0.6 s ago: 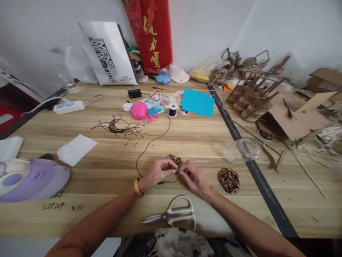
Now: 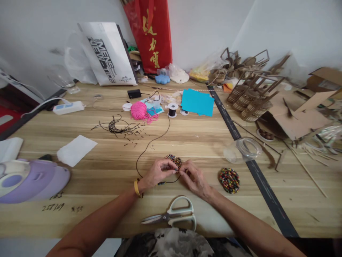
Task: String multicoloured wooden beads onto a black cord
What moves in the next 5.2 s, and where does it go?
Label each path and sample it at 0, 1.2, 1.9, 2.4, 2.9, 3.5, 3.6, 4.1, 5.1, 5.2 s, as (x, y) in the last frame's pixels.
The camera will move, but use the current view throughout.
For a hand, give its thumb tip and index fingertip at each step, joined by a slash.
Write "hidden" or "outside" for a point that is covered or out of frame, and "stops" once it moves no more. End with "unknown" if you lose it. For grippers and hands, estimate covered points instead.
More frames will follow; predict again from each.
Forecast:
left hand: (178, 173)/(177, 171) (178, 174)/(176, 171) (178, 171)/(179, 171) (180, 174)/(177, 173) (178, 171)/(174, 174) (176, 169)/(174, 171) (172, 163)/(171, 166) (167, 156)/(167, 160) (179, 173)/(179, 172) (179, 172)/(178, 173)
right hand: (182, 173)/(180, 174) (180, 174)/(180, 173) (180, 173)/(180, 174) (178, 176)/(180, 176) (180, 178)/(185, 182) (181, 177)/(181, 177) (181, 182)/(182, 182) (188, 193)/(187, 194) (188, 178)/(187, 179) (188, 178)/(187, 179)

